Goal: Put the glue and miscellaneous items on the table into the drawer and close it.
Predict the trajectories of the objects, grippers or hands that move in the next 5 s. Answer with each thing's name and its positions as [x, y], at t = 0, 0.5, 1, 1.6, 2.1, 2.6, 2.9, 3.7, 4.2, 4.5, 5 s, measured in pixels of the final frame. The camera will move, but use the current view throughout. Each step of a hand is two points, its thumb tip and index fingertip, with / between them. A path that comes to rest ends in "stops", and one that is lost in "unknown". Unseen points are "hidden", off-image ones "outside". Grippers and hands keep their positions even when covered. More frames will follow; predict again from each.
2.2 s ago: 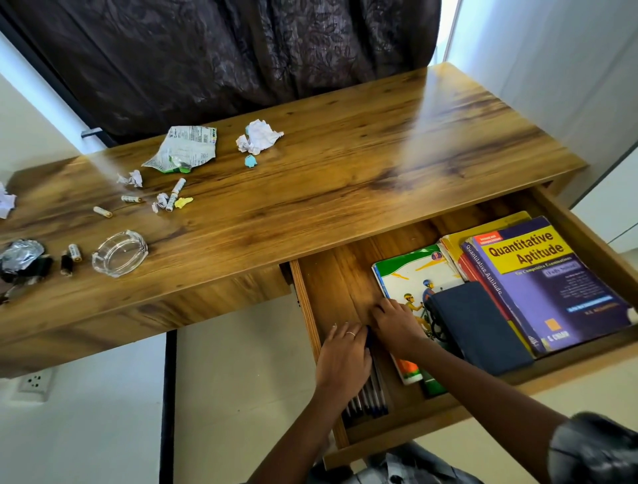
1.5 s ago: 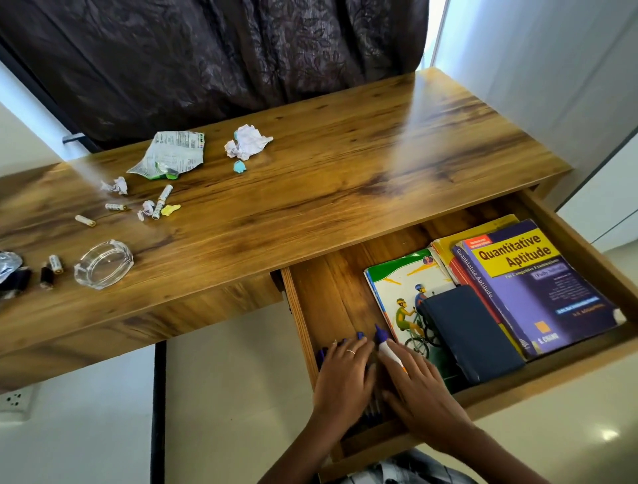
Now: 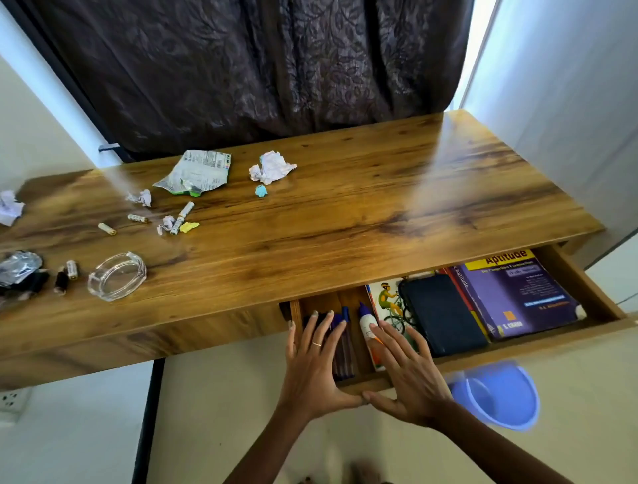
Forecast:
wooden drawer with books: [459, 321] [451, 290] [448, 282] [448, 282] [448, 282] [448, 282] [448, 282] hidden hidden hidden hidden
white battery: [177, 225] [177, 225] [177, 225] [177, 225] [177, 225] [177, 225] [177, 225] [177, 225] [174, 218] [175, 216] [97, 234]
left hand: [376, 395]/[345, 326] [348, 331]/[312, 281] [331, 331]/[317, 287] [328, 328]/[317, 292] [299, 349]/[286, 303] [224, 355]/[201, 316] [180, 354]/[169, 318] [107, 238]/[103, 219] [100, 216]/[111, 212] [110, 217]/[118, 209] [92, 209]/[119, 205]
right hand: [361, 392]/[369, 345] [347, 322]/[358, 278] [356, 314]/[357, 279] [365, 304]/[357, 283] [339, 336]/[329, 291] [222, 340]/[233, 313] [164, 332]/[183, 313] [170, 236]/[183, 215] [171, 225]/[181, 217] [171, 217]/[182, 211] [107, 208]/[106, 204]

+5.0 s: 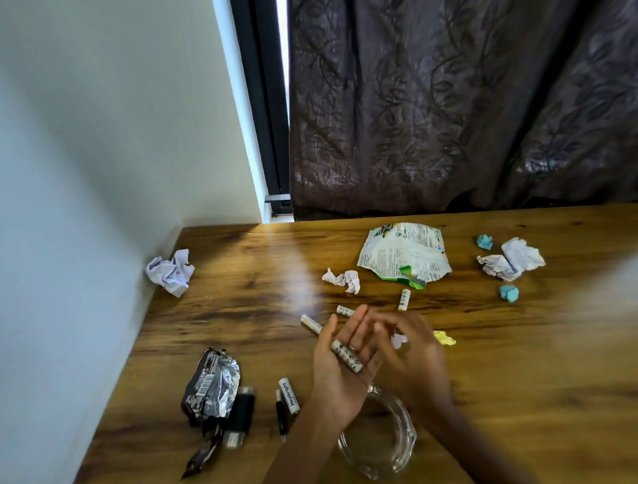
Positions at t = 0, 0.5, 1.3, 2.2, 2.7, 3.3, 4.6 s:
white battery: [347, 356] [331, 346] [302, 347] [267, 357] [267, 365] [333, 402] [356, 442]
white battery: [404, 299] [399, 300] [309, 340] [272, 348] [272, 357] [338, 395] [365, 437]
white battery: [346, 311] [346, 311] [350, 313] [276, 336] [275, 346] [343, 390] [373, 436]
white battery: [311, 323] [311, 323] hidden [312, 323] [300, 320] [357, 383] hidden
left hand: [341, 316]/[371, 312] [330, 312]/[354, 302] [299, 314]/[322, 302] [255, 320]/[283, 307] [259, 327]/[283, 314] [320, 360]/[357, 367] [310, 406]/[316, 386]
right hand: [377, 324]/[370, 316] [400, 302]/[394, 283] [352, 315]/[350, 296] [313, 322]/[308, 304] [300, 325]/[295, 309] [355, 362]/[346, 359] [337, 380]/[322, 375]

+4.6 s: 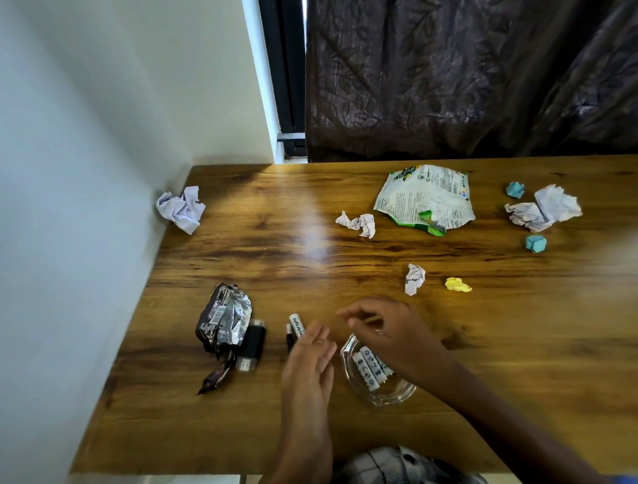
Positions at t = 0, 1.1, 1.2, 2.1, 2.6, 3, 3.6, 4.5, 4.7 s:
white battery: [365, 371] [365, 371] [365, 371] [365, 371] [365, 371] [365, 369] [366, 354] stops
white battery: [373, 365] [373, 365] [373, 365] [373, 365] [373, 365] [374, 364] [375, 348] stops
white battery: [383, 364] [383, 364] [383, 364] [383, 364] [383, 364] [385, 362] [384, 342] stops
white battery: [297, 325] [304, 324] [310, 320] [385, 388] [385, 388] [390, 383] [391, 368] stops
clear glass ashtray: [379, 368] [379, 368] [379, 368] [381, 364] [381, 364] [380, 364] [382, 349] stops
wide wooden drawer: hidden hidden hidden hidden hidden hidden hidden outside [375, 476]
left hand: [319, 338]/[327, 320] [285, 332]/[288, 319] [285, 331]/[288, 317] [382, 369]/[379, 329] [388, 400]/[377, 325] [385, 399]/[352, 314] [395, 416]/[345, 345] outside/[381, 450] outside/[382, 454]
right hand: [348, 316]/[333, 311] [300, 338]/[283, 294] [300, 336]/[290, 289] [387, 389]/[391, 381] [386, 393]/[385, 373] [375, 413]/[373, 326] [403, 395]/[431, 336] [446, 475]/[450, 467] [441, 480]/[444, 461]

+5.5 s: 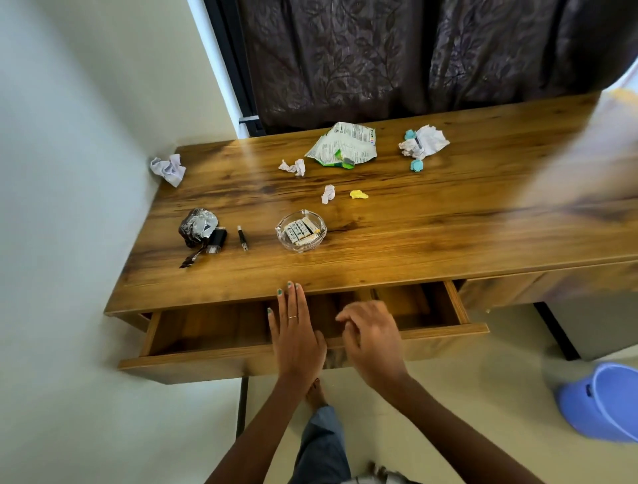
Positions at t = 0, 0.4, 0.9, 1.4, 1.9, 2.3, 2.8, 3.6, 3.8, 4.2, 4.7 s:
white battery: [291, 234] [291, 234] [291, 234] [291, 234] [291, 234] [295, 239] [333, 296] [396, 374] hidden hidden hidden
white battery: [297, 232] [297, 232] [297, 232] [297, 232] [297, 232] [301, 235] [340, 291] [402, 370] hidden hidden hidden
white battery: [303, 229] [303, 229] [303, 229] [303, 229] [303, 229] [308, 232] [347, 286] [407, 365] hidden hidden hidden
clear glass ashtray: [301, 231] [301, 231] [301, 231] [301, 231] [300, 231] [305, 237] [341, 291] [403, 368] [402, 370] [415, 371] [432, 373]
wide wooden drawer: [304, 337] [304, 350] [309, 369] [302, 370] stops
left hand: [310, 332]/[296, 288] [312, 362]/[300, 328] [327, 445]/[308, 380] [305, 324]/[283, 291] [299, 308]/[275, 273] [300, 313]/[276, 277] [322, 325]/[294, 289] [395, 383]/[389, 348] [392, 386]/[389, 350] [394, 398]/[405, 360] [377, 379]/[371, 335]
right hand: [346, 322]/[336, 319] [354, 370]/[354, 370] [357, 424]/[364, 428] [328, 313]/[322, 311] [285, 254]/[307, 209] [284, 252]/[313, 210] [323, 314]/[351, 255] [391, 390]/[399, 331] [385, 386]/[386, 337] [400, 361]/[405, 342] [389, 352]/[390, 329]

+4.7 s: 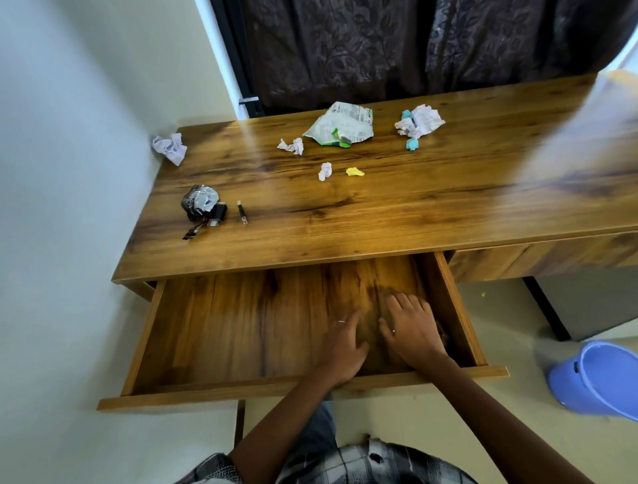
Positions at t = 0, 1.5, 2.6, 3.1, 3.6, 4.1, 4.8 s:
slim black USB drive: [242, 213] [206, 274] [272, 292] [351, 318] [371, 335] [356, 340] [366, 354]
wide black USB card reader: [217, 214] [217, 214] [260, 263] [355, 323] [380, 333] [381, 340] [380, 349]
left hand: [368, 340]/[363, 301] [179, 251]/[199, 243] [257, 271]/[275, 273] [355, 323]/[360, 320] [373, 328]/[381, 332] [359, 329]/[358, 319] [359, 344]/[367, 328]
right hand: [379, 316]/[382, 296] [182, 250]/[186, 250] [245, 284]/[258, 229] [352, 321]/[357, 288] [386, 324]/[381, 309] [382, 327]/[379, 313] [380, 339]/[377, 321]

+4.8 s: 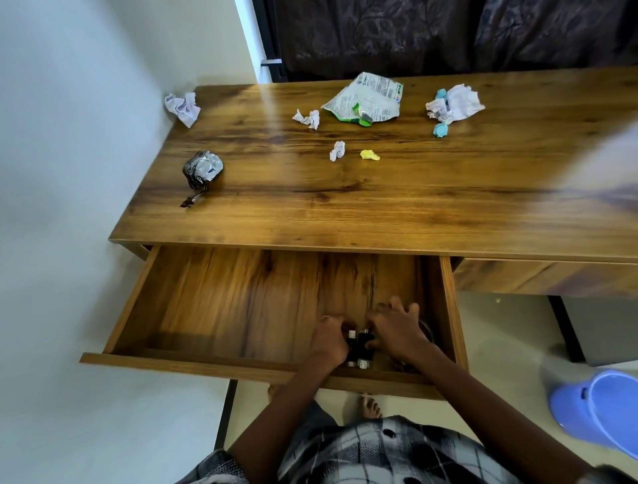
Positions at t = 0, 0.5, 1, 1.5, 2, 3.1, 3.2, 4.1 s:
wide wooden drawer: [287, 316] [287, 316] [287, 316] [295, 323] [295, 325] [300, 263] [301, 264] [275, 252]
left hand: [344, 339]/[355, 324] [347, 336]/[356, 323] [350, 333]/[356, 322] [331, 342]/[332, 335] [330, 354]/[328, 333] [347, 249]/[334, 221] [346, 254]/[335, 220] [312, 220]/[308, 205]
right hand: [366, 338]/[366, 319] [363, 338]/[364, 321] [362, 338]/[362, 317] [331, 360]/[331, 329] [326, 377]/[321, 317] [345, 260]/[358, 222] [349, 272]/[358, 224] [320, 233]/[323, 222]

